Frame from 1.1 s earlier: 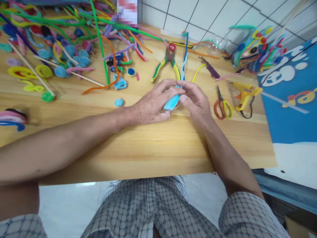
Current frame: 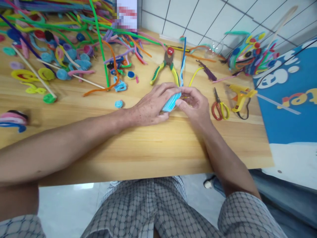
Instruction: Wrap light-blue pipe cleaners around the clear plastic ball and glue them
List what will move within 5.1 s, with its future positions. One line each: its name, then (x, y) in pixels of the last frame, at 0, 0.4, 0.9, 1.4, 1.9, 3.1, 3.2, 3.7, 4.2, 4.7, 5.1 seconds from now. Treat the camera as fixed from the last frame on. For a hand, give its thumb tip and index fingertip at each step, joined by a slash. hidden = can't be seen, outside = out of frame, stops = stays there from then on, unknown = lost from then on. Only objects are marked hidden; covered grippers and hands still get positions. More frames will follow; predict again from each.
left hand: (170, 114)/(184, 92) (174, 116)/(184, 92) (169, 113)/(180, 90) (168, 113)/(177, 90) (175, 107)/(172, 91) (173, 104)/(174, 94) (172, 104)/(174, 93) (173, 105)/(175, 93) (168, 107)/(175, 93) (169, 106)/(175, 92) (173, 107)/(175, 92)
right hand: (174, 102)/(175, 91) (176, 101)/(176, 91) (175, 101)/(176, 92) (172, 103)/(173, 92) (169, 106)/(170, 92) (180, 95)/(181, 90) (182, 94)/(183, 90) (179, 97)/(182, 89) (174, 100)/(179, 90) (176, 98)/(179, 96) (178, 99)/(176, 99)

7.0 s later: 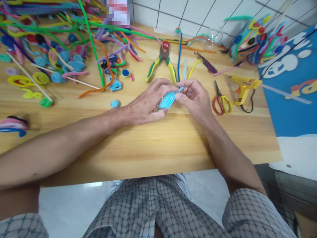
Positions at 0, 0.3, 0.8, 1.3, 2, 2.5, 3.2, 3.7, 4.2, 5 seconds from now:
left hand: (170, 115)/(179, 93) (170, 114)/(177, 94) (170, 110)/(176, 94) (169, 109)/(176, 94) (171, 110)/(175, 95) (170, 110)/(177, 94) (166, 108)/(174, 94) (167, 110)/(175, 93) (168, 109)/(174, 94) (171, 111)/(177, 92)
right hand: (173, 96)/(175, 87) (173, 94)/(175, 85) (175, 95)/(176, 83) (174, 94)/(177, 84) (174, 94)/(176, 84) (174, 93)/(176, 83) (171, 92)/(174, 84) (171, 92)/(174, 85) (170, 93)/(173, 85) (172, 97)/(180, 75)

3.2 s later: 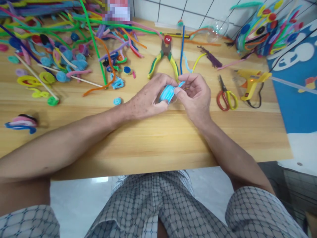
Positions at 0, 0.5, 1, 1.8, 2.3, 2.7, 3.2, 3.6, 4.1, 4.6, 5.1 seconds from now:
clear plastic ball wrapped with light-blue pipe cleaner: (167, 94) (168, 95) (166, 95) (168, 95) (167, 93) (169, 94) (169, 93) (166, 92) (162, 90) stops
left hand: (169, 105)/(176, 90) (169, 107)/(177, 89) (170, 105)/(176, 90) (174, 107)/(179, 88) (171, 101)/(177, 86) (170, 99)/(179, 88) (172, 98)/(177, 87) (170, 95)/(174, 84) (164, 88)/(165, 78) (164, 87)/(168, 80) (166, 91)/(172, 80)
right hand: (173, 88)/(176, 79) (173, 88)/(176, 80) (172, 89)/(175, 81) (174, 93)/(183, 70) (170, 102)/(176, 81) (168, 105)/(176, 83) (168, 103)/(173, 82) (164, 104)/(170, 82) (162, 107)/(165, 82) (162, 104)/(166, 83) (164, 106)/(169, 83)

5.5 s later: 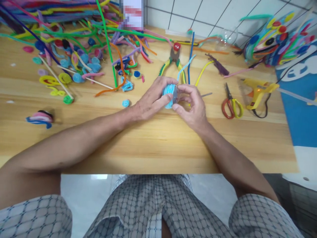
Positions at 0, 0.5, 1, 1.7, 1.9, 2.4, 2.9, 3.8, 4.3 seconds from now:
right hand: (171, 108)/(176, 88) (172, 110)/(176, 86) (170, 107)/(174, 83) (168, 111)/(171, 90) (168, 112)/(172, 91) (168, 111)/(172, 88) (167, 109)/(169, 90) (168, 108)/(171, 87) (168, 109)/(172, 87)

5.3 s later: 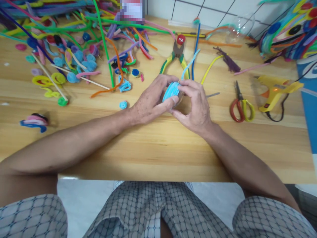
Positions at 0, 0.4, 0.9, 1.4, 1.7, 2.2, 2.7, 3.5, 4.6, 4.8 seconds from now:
left hand: (177, 100)/(181, 85) (179, 100)/(181, 86) (177, 98)/(179, 85) (177, 99)/(179, 85) (176, 105)/(179, 84) stops
right hand: (168, 111)/(175, 87) (168, 111)/(175, 87) (168, 110)/(173, 86) (169, 110)/(173, 86) (168, 110)/(175, 86) (169, 111)/(176, 88) (171, 109)/(177, 86) (173, 106)/(177, 84) (183, 101)/(185, 102) (187, 101)/(189, 102)

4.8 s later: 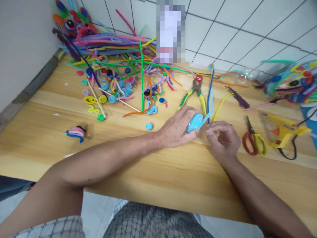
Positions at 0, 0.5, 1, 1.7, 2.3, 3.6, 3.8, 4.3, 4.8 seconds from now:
clear plastic ball wrapped with light-blue pipe cleaner: (194, 123) (194, 125) (195, 125) (193, 129) (195, 133) stops
left hand: (197, 132)/(202, 116) (197, 133)/(202, 116) (196, 134)/(201, 113) (192, 135)/(209, 124) (192, 138)/(212, 127) (193, 137)/(209, 129) (193, 136)/(206, 130) stops
right hand: (205, 130)/(207, 131) (191, 137)/(204, 117) (187, 139)/(202, 115) (208, 124)/(204, 124) (206, 128)/(206, 127) (204, 127)/(206, 126) (206, 128)/(206, 125) (204, 128)/(205, 125) (203, 128)/(205, 125)

